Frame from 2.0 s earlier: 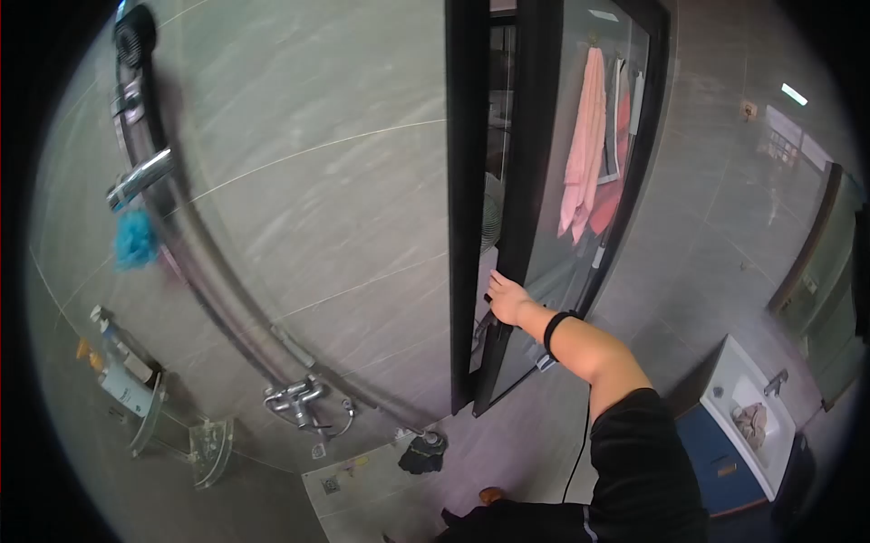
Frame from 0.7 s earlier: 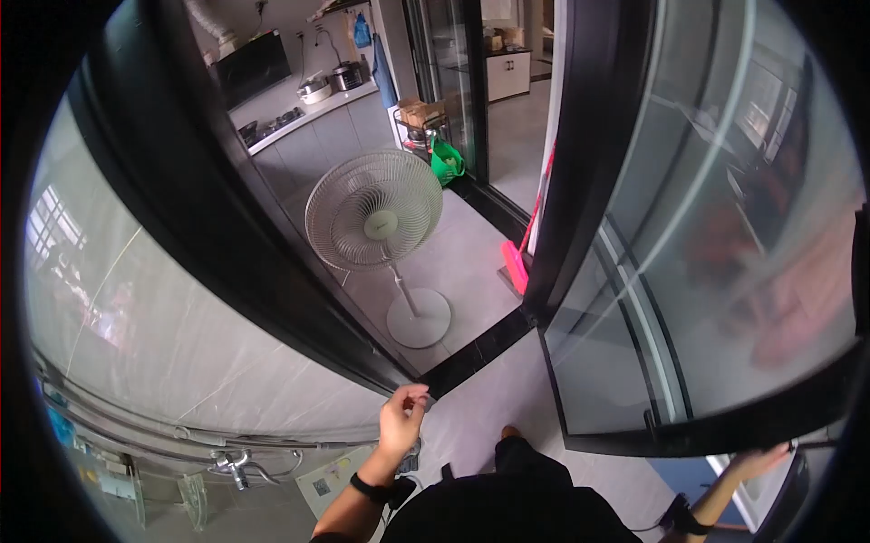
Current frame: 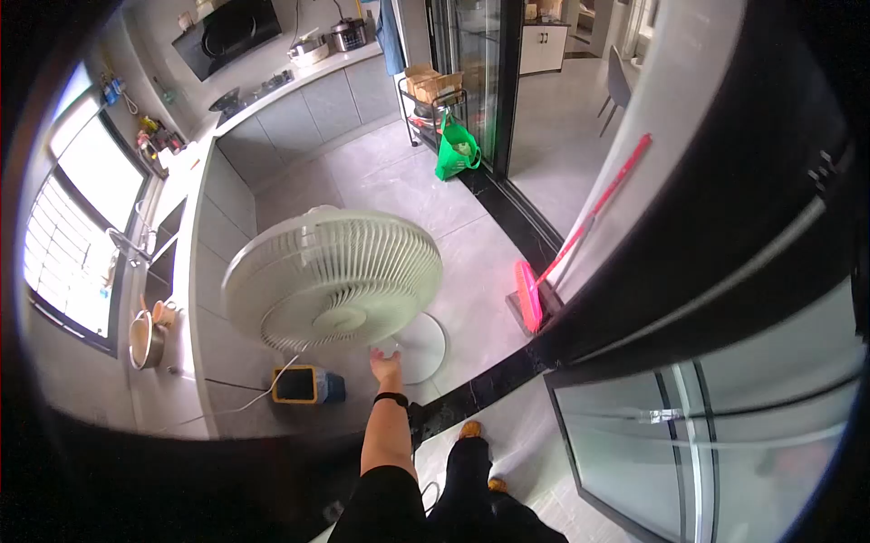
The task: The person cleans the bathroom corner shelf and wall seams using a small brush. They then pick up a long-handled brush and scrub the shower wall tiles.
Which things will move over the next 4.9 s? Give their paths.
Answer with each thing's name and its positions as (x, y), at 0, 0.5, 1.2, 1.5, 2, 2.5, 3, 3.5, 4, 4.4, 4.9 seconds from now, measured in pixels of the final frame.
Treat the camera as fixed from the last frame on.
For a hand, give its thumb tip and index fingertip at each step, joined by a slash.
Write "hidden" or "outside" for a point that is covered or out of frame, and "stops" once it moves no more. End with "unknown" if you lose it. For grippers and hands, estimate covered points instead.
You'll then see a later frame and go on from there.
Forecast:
white pedestal fan: (334, 288) (314, 297) (409, 337) (451, 381) (472, 407) (443, 487) (443, 487) (443, 487) (443, 487) (443, 487) hidden
small black brush: hidden hidden hidden hidden hidden hidden outside outside (168, 529) stops
left hand: (395, 349)/(376, 346) (379, 319)/(362, 309) (429, 377)/(410, 363) (457, 391)/(440, 377) (474, 389)/(459, 374) unknown
right hand: (692, 493)/(689, 489) (614, 456)/(610, 463) (621, 485)/(616, 493) (623, 502)/(617, 509) (630, 511)/(625, 519) unknown

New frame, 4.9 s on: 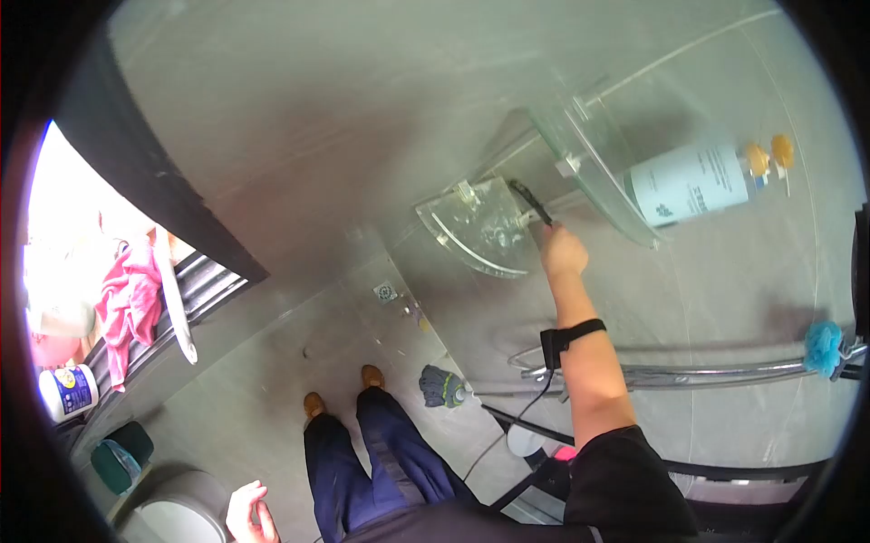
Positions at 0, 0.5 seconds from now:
small black brush: (536, 206) (567, 171)
right hand: (562, 220)/(567, 227) (566, 185)/(558, 196)

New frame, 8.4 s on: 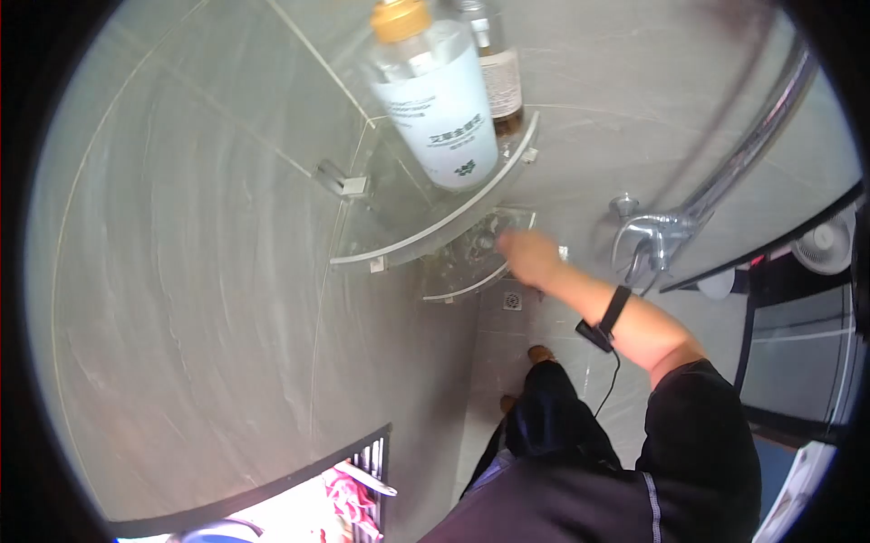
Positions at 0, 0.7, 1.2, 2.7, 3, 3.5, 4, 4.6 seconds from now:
small black brush: hidden (456, 255) (451, 285) (523, 225) (516, 220) (520, 232) (514, 226) (398, 296)
left hand: outside/(329, 542) outside/(336, 534) (338, 542)/(346, 533) (448, 286)/(442, 285) (448, 285)/(441, 288) (443, 286)/(437, 290) (454, 370)/(450, 357) (439, 485)/(435, 476)
right hand: (510, 253)/(505, 250) (475, 253)/(488, 251) (475, 278)/(482, 268) (511, 244)/(518, 248) (513, 241)/(520, 244) (514, 239)/(518, 246) (523, 230)/(510, 218) (393, 304)/(396, 289)

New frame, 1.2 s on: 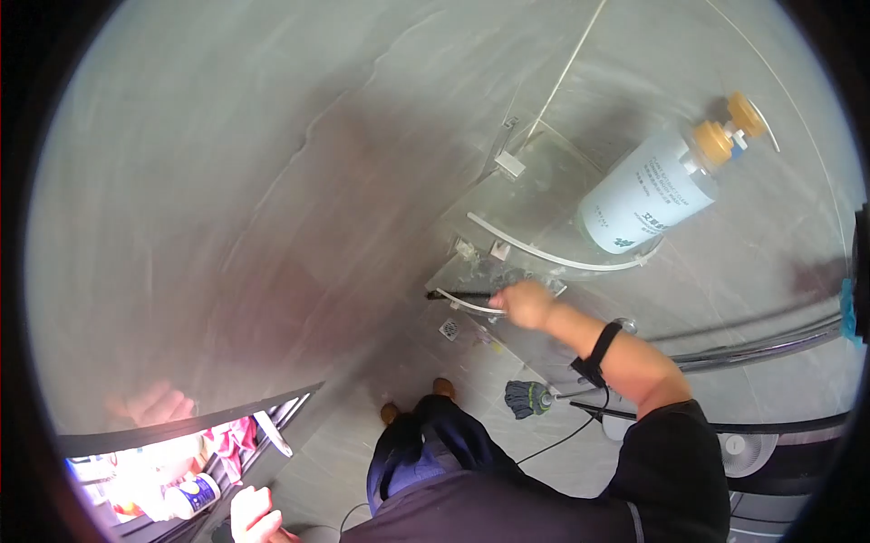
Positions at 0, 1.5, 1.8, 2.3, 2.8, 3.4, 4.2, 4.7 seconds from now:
small black brush: (469, 296) (555, 291) (550, 282) (549, 294) (567, 292) (435, 277) (529, 251) (521, 236)
left hand: (260, 518)/(274, 510) (459, 294)/(453, 288) (462, 293)/(453, 291) (457, 291)/(447, 290) (431, 373)/(430, 359) (342, 471)/(340, 459) (313, 474)/(310, 462) (313, 480)/(309, 468)
right hand: (498, 306)/(503, 301) (537, 298)/(537, 304) (537, 297)/(538, 302) (539, 296)/(539, 303) (571, 300)/(568, 283) (429, 281)/(433, 269) (538, 252)/(539, 251) (537, 227)/(540, 224)

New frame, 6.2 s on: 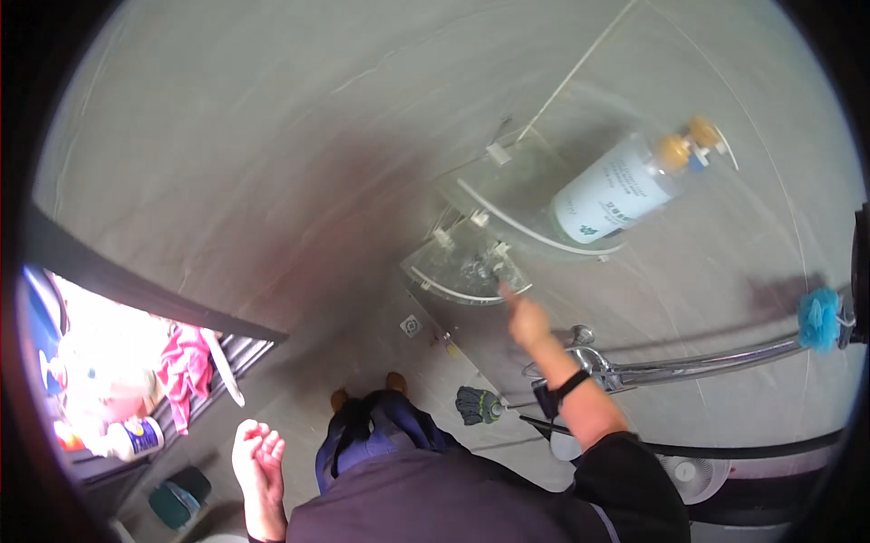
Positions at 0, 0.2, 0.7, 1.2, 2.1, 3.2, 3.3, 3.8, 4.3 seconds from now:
small black brush: (496, 277) (509, 269) (492, 270) (470, 253) (500, 285) (513, 338) (516, 330) (493, 312) (464, 298)
left hand: (257, 439)/(252, 425) (267, 433)/(262, 419) (288, 419)/(284, 404) (286, 425)/(280, 411) (292, 407)/(288, 393) (292, 404)/(289, 389) (302, 397)/(301, 381) (300, 402)/(300, 386) (288, 400)/(285, 385)
right hand: (518, 310)/(502, 287) (531, 300)/(520, 276) (505, 290)/(495, 274) (491, 282)/(484, 271) (532, 301)/(519, 291) (525, 368)/(527, 358) (529, 345)/(530, 340) (491, 324)/(490, 328) (473, 324)/(470, 329)

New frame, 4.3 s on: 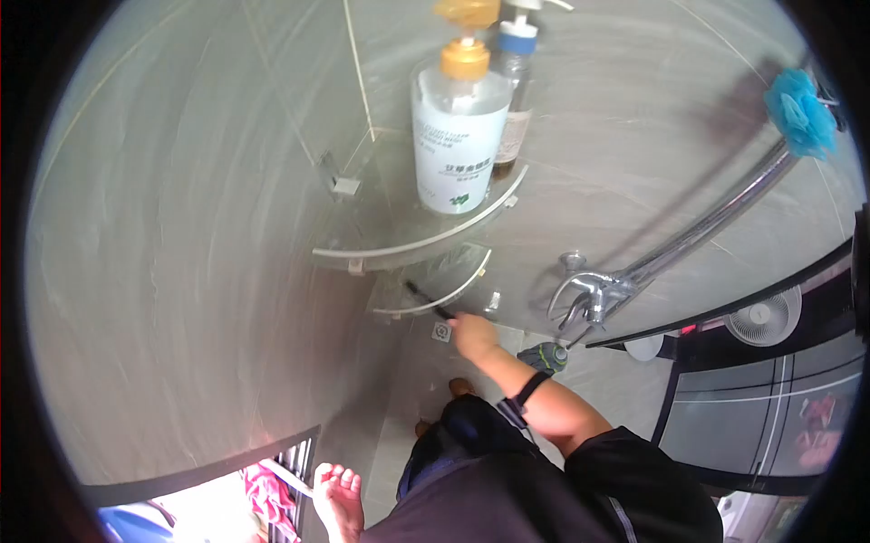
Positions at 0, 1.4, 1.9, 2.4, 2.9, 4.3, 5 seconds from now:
small black brush: (434, 304) (501, 278) (479, 303) (474, 293) (473, 275) (409, 323) (444, 323)
left hand: (335, 479)/(327, 468) (353, 452)/(345, 445) (359, 451)/(350, 441) (349, 472)/(339, 462) (337, 480)/(327, 471) (329, 502)/(321, 492) (339, 492)/(332, 482)
right hand: (455, 322)/(457, 326) (518, 296)/(515, 293) (485, 320)/(477, 317) (465, 310)/(466, 305) (463, 298)/(459, 304) (430, 332)/(445, 334) (462, 331)/(478, 335)

